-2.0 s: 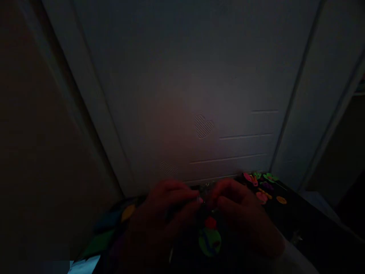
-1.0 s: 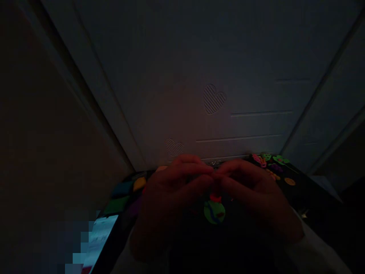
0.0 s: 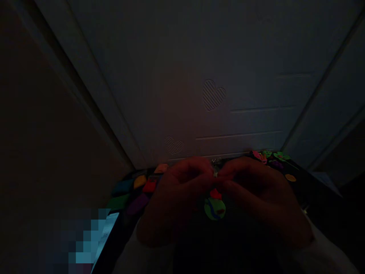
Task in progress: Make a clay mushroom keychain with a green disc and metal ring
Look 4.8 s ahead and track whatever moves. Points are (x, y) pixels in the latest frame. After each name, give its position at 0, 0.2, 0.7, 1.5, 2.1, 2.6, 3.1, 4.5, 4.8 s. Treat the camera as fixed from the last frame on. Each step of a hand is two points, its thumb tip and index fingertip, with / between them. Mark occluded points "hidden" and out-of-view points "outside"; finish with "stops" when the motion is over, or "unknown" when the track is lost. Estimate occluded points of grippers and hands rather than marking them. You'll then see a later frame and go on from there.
left hand: (213, 175)/(210, 179) (215, 175)/(211, 179) (213, 176)/(210, 175) (215, 183)/(217, 172) (216, 179)/(215, 167) (214, 172)/(216, 164) (221, 168)/(227, 169) (211, 167)/(218, 178) (214, 171)/(223, 178)
right hand: (220, 187)/(219, 180) (219, 189)/(218, 177) (218, 190)/(218, 178) (223, 185)/(220, 173) (225, 178)/(224, 167) (217, 183)/(216, 162) (219, 176)/(221, 160) (218, 183)/(219, 165) (219, 186)/(220, 165)

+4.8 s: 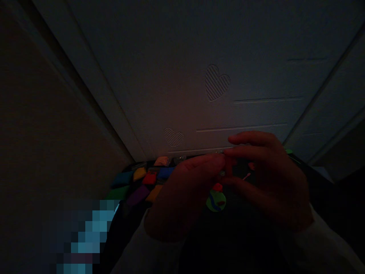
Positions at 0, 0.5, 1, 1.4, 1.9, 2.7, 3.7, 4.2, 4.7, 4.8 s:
left hand: (220, 161)/(229, 168) (204, 159)/(207, 156) (207, 195)/(206, 193) (205, 197)/(205, 193) (205, 198)/(205, 194) (199, 175)/(200, 175) (209, 152)/(215, 159) (216, 157)/(221, 160) stops
right hand: (224, 176)/(226, 154) (237, 170)/(234, 151) (233, 200)/(227, 189) (235, 201)/(228, 189) (235, 201)/(228, 190) (241, 182)/(235, 176) (221, 176)/(216, 139) (221, 176)/(215, 149) (223, 170)/(217, 150) (222, 170)/(216, 149)

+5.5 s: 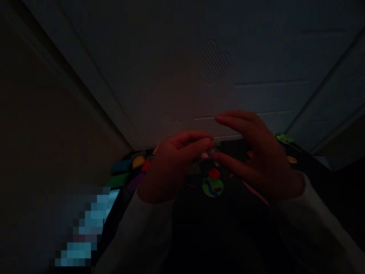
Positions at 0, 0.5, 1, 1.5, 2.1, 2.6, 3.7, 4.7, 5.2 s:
left hand: (212, 141)/(212, 141) (193, 195)/(197, 187) (202, 187)/(200, 168) (207, 184)/(207, 164) (207, 183)/(209, 164) (206, 182)/(210, 165) (207, 183)/(210, 170) (205, 182)/(206, 178) (205, 183)/(206, 179)
right hand: (218, 155)/(217, 121) (216, 200)/(222, 168) (213, 196)/(221, 164) (213, 194)/(221, 164) (217, 196)/(213, 184) (217, 195)/(212, 184) stops

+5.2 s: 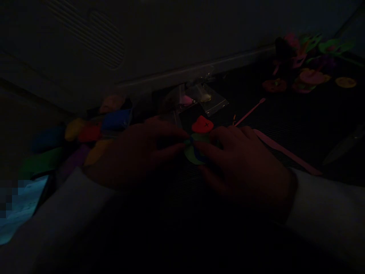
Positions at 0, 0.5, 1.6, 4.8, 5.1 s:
thin pink sculpting tool: (250, 112) (250, 112) (247, 122) (192, 154) (193, 155)
right hand: (204, 165)/(195, 146) (206, 164)/(196, 146) (263, 116)/(255, 120) (205, 171)/(203, 177) (204, 172)/(205, 178)

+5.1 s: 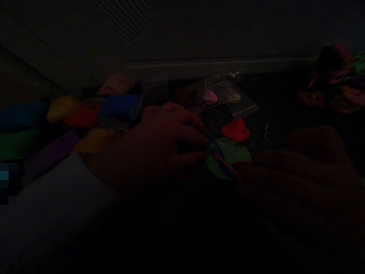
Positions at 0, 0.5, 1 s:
right hand: (257, 201)/(242, 203) (238, 204)/(229, 198) (269, 202)/(239, 202)

